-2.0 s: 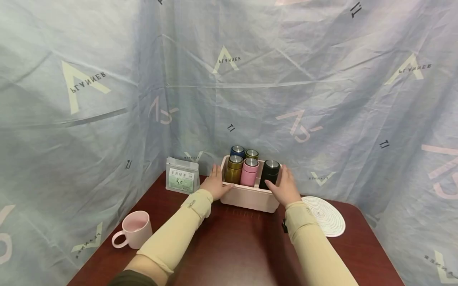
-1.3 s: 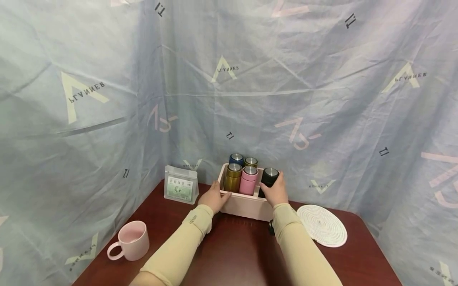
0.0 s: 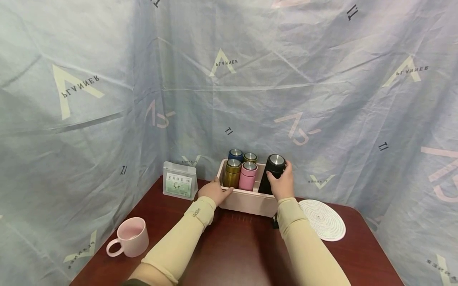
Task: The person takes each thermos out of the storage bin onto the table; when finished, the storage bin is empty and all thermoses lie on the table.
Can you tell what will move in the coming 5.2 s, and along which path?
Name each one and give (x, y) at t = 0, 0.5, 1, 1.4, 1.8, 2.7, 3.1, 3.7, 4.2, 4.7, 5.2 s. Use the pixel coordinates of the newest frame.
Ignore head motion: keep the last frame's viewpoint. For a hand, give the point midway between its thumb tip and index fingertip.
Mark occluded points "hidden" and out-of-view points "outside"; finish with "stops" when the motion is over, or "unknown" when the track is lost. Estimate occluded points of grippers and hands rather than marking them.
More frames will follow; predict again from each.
black thermos: (272, 173) (274, 170) (282, 162) (292, 164) (308, 171) (324, 199) (323, 208) (321, 217) (322, 221) (322, 221) (316, 215)
right hand: (279, 166) (283, 158) (292, 153) (303, 154) (318, 159) (336, 185) (334, 193) (332, 202) (332, 206) (333, 207) (331, 184)

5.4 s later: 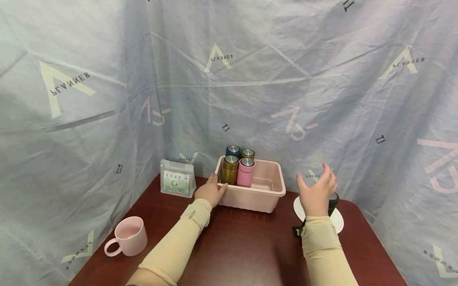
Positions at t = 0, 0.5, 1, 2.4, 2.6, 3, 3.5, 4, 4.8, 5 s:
pink thermos: (245, 173) (245, 173) (245, 173) (245, 172) (248, 170) (250, 168) (253, 164) (260, 160) (278, 162) (283, 165)
right hand: (314, 168) (281, 162) (257, 164) (251, 164) (254, 161) (257, 155) (262, 149) (271, 145) (292, 147) (297, 150)

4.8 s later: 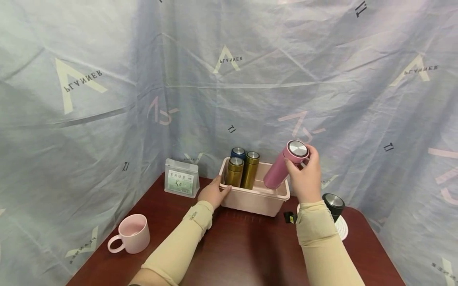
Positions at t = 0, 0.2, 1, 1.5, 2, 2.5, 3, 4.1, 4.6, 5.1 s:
pink thermos: (284, 165) (290, 169) (303, 184) (305, 192) (303, 204) (298, 212) (298, 216) (295, 217) (283, 208) (283, 208)
right hand: (299, 152) (304, 154) (317, 169) (319, 178) (317, 188) (309, 196) (309, 200) (311, 199) (308, 186) (283, 166)

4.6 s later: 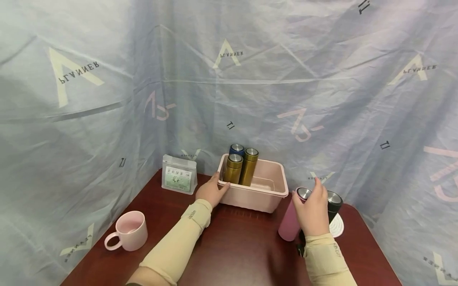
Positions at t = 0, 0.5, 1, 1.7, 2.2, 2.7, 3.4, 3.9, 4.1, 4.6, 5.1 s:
gold thermos: (233, 169) (233, 169) (233, 169) (233, 167) (233, 166) (235, 166) (238, 165) (243, 162) (245, 161) (259, 160) (276, 168)
right hand: (308, 184) (284, 163) (258, 158) (238, 163) (237, 162) (240, 162) (245, 157) (250, 151) (252, 149) (267, 150) (286, 158)

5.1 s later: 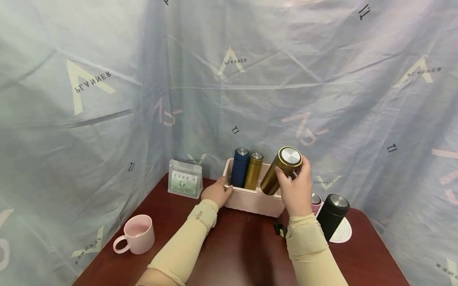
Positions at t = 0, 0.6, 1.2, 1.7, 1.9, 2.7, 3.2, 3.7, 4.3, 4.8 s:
gold thermos: (280, 171) (291, 182) (289, 191) (284, 201) (282, 204) (278, 210) (275, 212) (275, 211) (275, 198) (275, 198)
right hand: (289, 160) (301, 169) (297, 180) (291, 190) (289, 191) (286, 195) (284, 198) (284, 196) (290, 189) (266, 154)

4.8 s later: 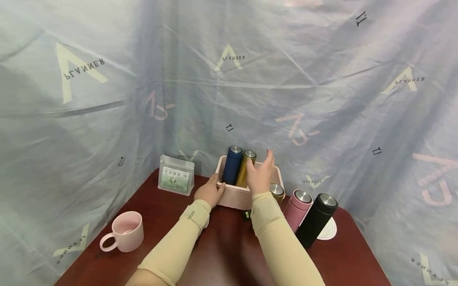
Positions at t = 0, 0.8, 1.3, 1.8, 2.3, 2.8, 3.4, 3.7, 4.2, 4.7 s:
gold thermos: (245, 168) (244, 168) (245, 166) (244, 168) (244, 164) (248, 157) (249, 147) (252, 150) (258, 162) (263, 182)
right hand: (262, 153) (252, 157) (254, 157) (252, 156) (254, 146) (258, 138) (260, 128) (264, 130) (272, 141) (278, 161)

